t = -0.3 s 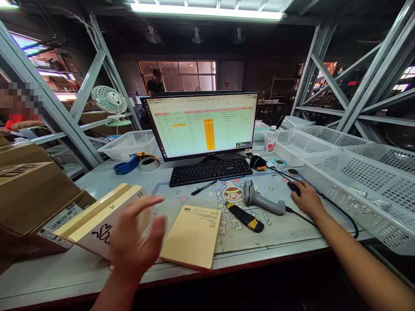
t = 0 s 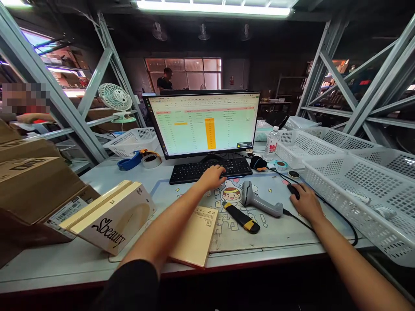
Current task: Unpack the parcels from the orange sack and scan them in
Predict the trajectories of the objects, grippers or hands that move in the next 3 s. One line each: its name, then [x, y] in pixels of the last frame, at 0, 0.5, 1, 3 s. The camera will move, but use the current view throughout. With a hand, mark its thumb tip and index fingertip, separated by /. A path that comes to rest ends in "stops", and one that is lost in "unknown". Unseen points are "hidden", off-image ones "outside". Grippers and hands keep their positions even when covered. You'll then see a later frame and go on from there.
left hand: [226, 177]/[226, 172] [238, 176]/[236, 166] [239, 177]/[237, 168] [123, 220]/[78, 221]

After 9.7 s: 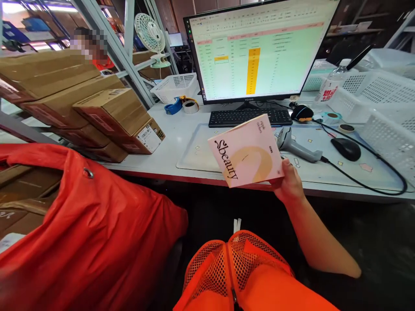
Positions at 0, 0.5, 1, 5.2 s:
single cream Sbeauty box: [246, 152] [263, 232] [250, 226] hidden
right hand: [284, 157]/[262, 156] [288, 217]/[279, 198] [260, 221]/[262, 223] unknown

